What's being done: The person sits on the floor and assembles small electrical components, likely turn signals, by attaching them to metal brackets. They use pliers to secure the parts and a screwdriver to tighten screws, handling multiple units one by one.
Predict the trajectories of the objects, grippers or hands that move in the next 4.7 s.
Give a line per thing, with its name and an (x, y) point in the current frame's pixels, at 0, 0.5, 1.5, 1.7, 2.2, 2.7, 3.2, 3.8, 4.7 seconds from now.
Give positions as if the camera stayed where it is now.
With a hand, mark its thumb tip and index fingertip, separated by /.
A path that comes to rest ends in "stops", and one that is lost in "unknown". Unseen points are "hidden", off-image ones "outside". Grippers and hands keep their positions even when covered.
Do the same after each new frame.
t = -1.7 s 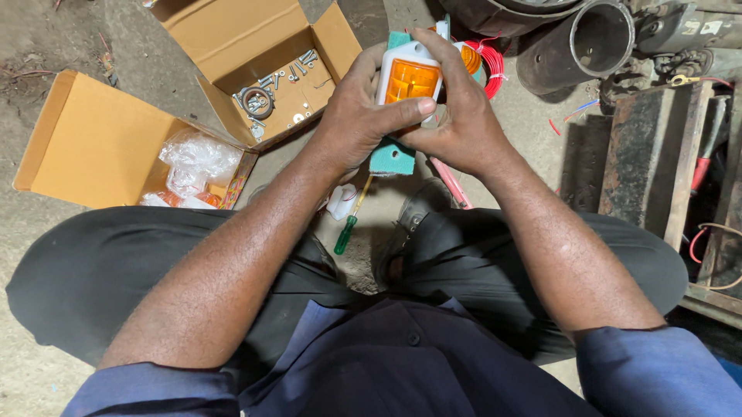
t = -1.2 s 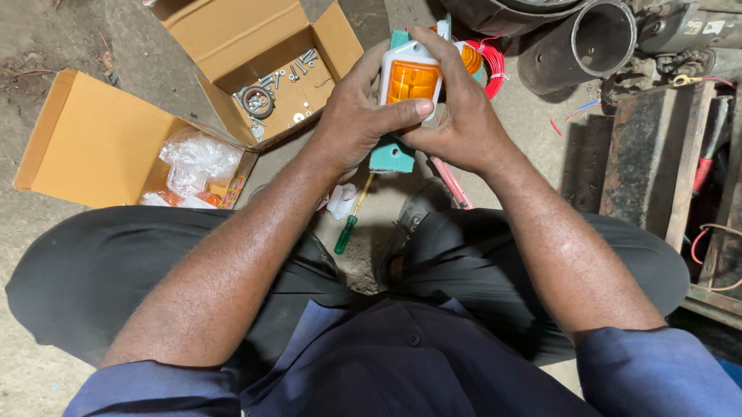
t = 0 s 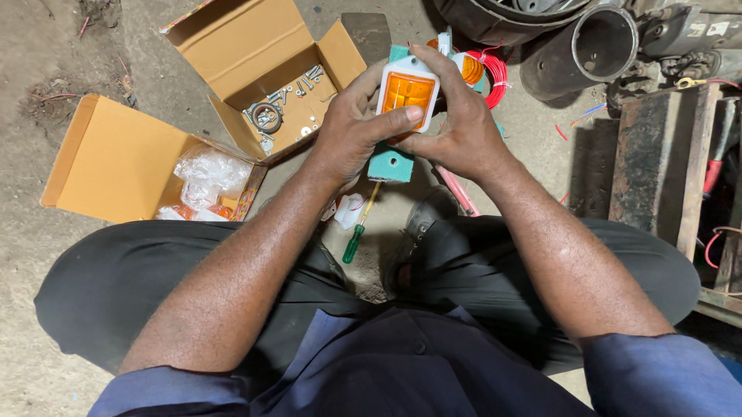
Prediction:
amber marker light on teal bracket: (406, 98) (401, 92) (416, 109) (417, 108) (425, 107) (422, 122) (422, 121) (419, 126) (415, 131)
left hand: (418, 114)/(412, 61) (413, 105)/(399, 56) (413, 157)/(407, 56) (415, 156)/(413, 57) (357, 122)/(372, 64) (292, 133)/(269, 113) (290, 113)/(281, 120) (290, 126)/(287, 123) (293, 116)/(295, 115)
right hand: (394, 142)/(418, 48) (401, 144)/(443, 31) (419, 93)/(398, 81) (417, 101)/(396, 88) (417, 98)/(410, 90) (413, 116)/(407, 106) (413, 114)/(409, 107) (408, 121)/(406, 108) (404, 126)/(402, 120)

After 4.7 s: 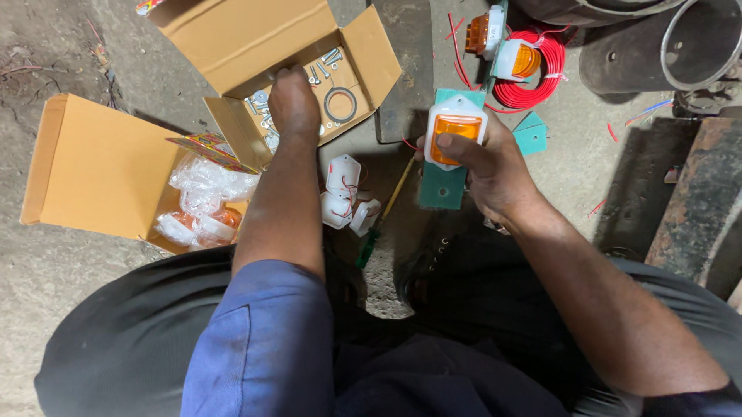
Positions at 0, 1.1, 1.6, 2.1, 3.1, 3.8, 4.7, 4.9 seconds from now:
amber marker light on teal bracket: (453, 140) (449, 144) (450, 148) (453, 144) (468, 138) (442, 110) (444, 117) (432, 114)
left hand: (300, 82)/(303, 80) (319, 73)/(318, 71) (328, 50)/(328, 54) (330, 59)/(332, 54) (385, 155)/(381, 151) (435, 124)/(423, 96) (379, 116)/(373, 114) (407, 103)/(404, 87)
right hand: (443, 138)/(438, 120) (437, 142)/(434, 121) (438, 147)/(437, 127) (441, 147)/(441, 126) (453, 138)/(462, 122) (442, 101)/(428, 93) (475, 106)/(435, 87) (439, 105)/(420, 91)

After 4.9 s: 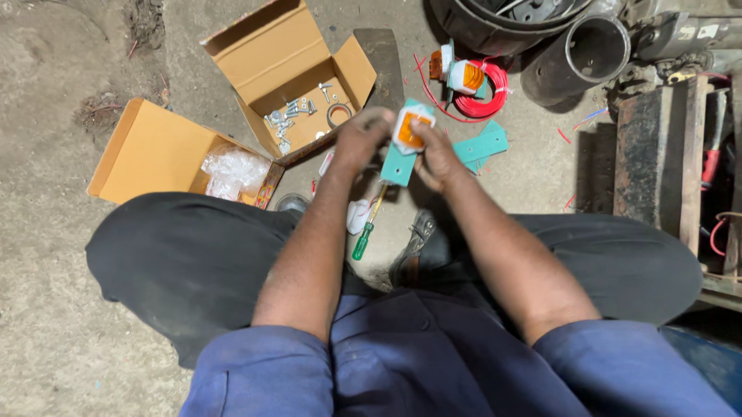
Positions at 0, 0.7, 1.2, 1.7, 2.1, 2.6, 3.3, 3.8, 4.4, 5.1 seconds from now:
amber marker light on teal bracket: (410, 131) (378, 138) (368, 157) (366, 156) (366, 148) (369, 146) stops
left hand: (390, 124)/(389, 117) (381, 139)/(380, 126) (374, 165)/(369, 151) (369, 163)/(366, 148) (371, 155)/(366, 141) (375, 152)/(373, 134) stops
right hand: (414, 121)/(400, 117) (395, 151)/(386, 152) (389, 189)/(391, 185) (390, 182)/(396, 181) (398, 134)/(398, 132) (401, 125)/(400, 123) (363, 173)/(385, 123) (363, 165)/(387, 125) (403, 141)/(405, 123) (386, 126)/(387, 123)

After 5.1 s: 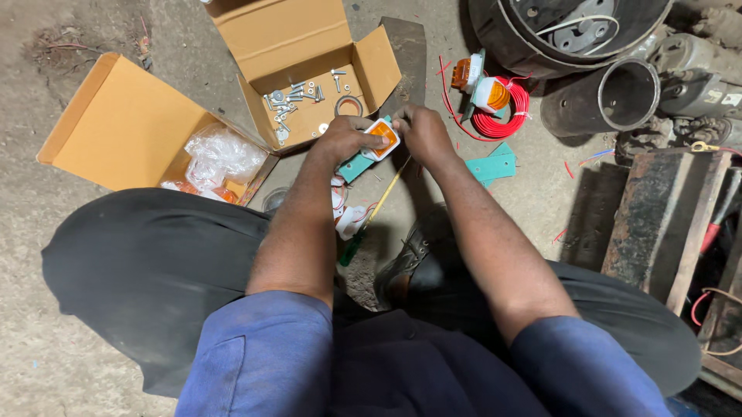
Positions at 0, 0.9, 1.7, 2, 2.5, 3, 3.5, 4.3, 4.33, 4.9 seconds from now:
pink-handled pliers: hidden hidden hidden (448, 186) (453, 140) (441, 134) (436, 133) (414, 146) (414, 145) (423, 140)
right hand: (396, 122)/(398, 119) (392, 127)/(395, 120) (395, 122)/(401, 108) (430, 202)/(461, 184) (445, 155)/(452, 142) (436, 139)/(437, 135) (434, 142)/(429, 136) (411, 149)/(408, 158) (412, 148)/(408, 156) (422, 139)/(414, 150)

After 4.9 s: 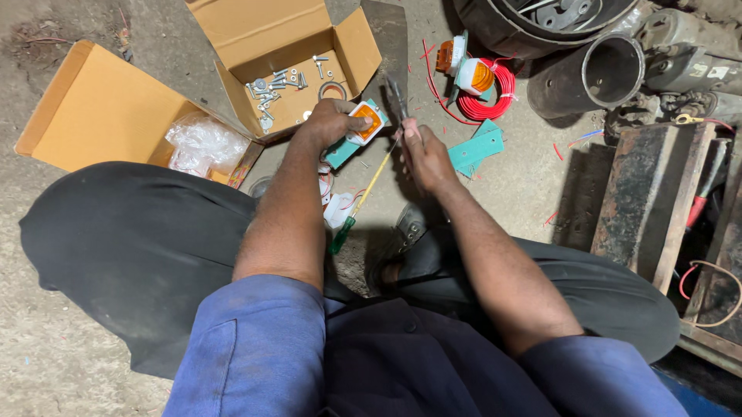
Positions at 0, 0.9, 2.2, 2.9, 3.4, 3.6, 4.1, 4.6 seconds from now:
amber marker light on teal bracket: (363, 123) (363, 124) (365, 121) (363, 104) (388, 104) (390, 101) (388, 99) (362, 109)
pink-handled pliers: (408, 125) (404, 129) (405, 126) (432, 161) (451, 185) (451, 185) (451, 185) hidden
left hand: (369, 125)/(362, 118) (370, 125)/(366, 120) (371, 123)/(367, 118) (374, 104)/(361, 88) (381, 111)/(380, 92) (385, 113)/(386, 88) (387, 110)/(380, 85) (367, 121)/(358, 96)
right hand: (408, 125)/(402, 137) (402, 129)/(413, 132) (402, 130)/(413, 129) (423, 123)/(412, 127) (441, 88)/(442, 74) (470, 75)/(445, 75) (380, 148)/(371, 152) (409, 141)/(405, 137)

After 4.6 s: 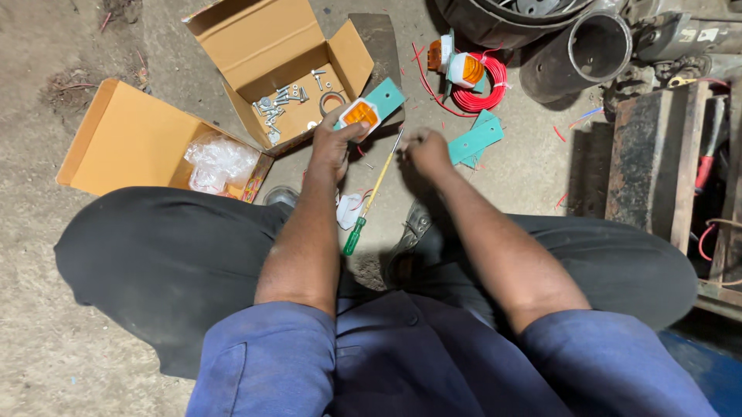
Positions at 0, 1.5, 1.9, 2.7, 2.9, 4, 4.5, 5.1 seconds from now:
amber marker light on teal bracket: (361, 117) (365, 128) (367, 127) (363, 124) (365, 125) (365, 125) (365, 124) (394, 121)
pink-handled pliers: hidden hidden hidden (453, 149) (438, 114) (406, 126) (403, 134) (454, 200)
left hand: (366, 128)/(356, 106) (368, 138)/(361, 116) (370, 137)/(363, 117) (368, 132)/(362, 115) (367, 133)/(362, 118) (368, 133)/(363, 117) (368, 133)/(362, 117) (397, 137)/(386, 118)
right hand: (409, 144)/(405, 140) (384, 116)/(382, 117) (381, 120)/(379, 111) (446, 158)/(467, 147) (428, 132)/(438, 122) (403, 122)/(402, 115) (399, 133)/(409, 136) (435, 126)/(434, 134)

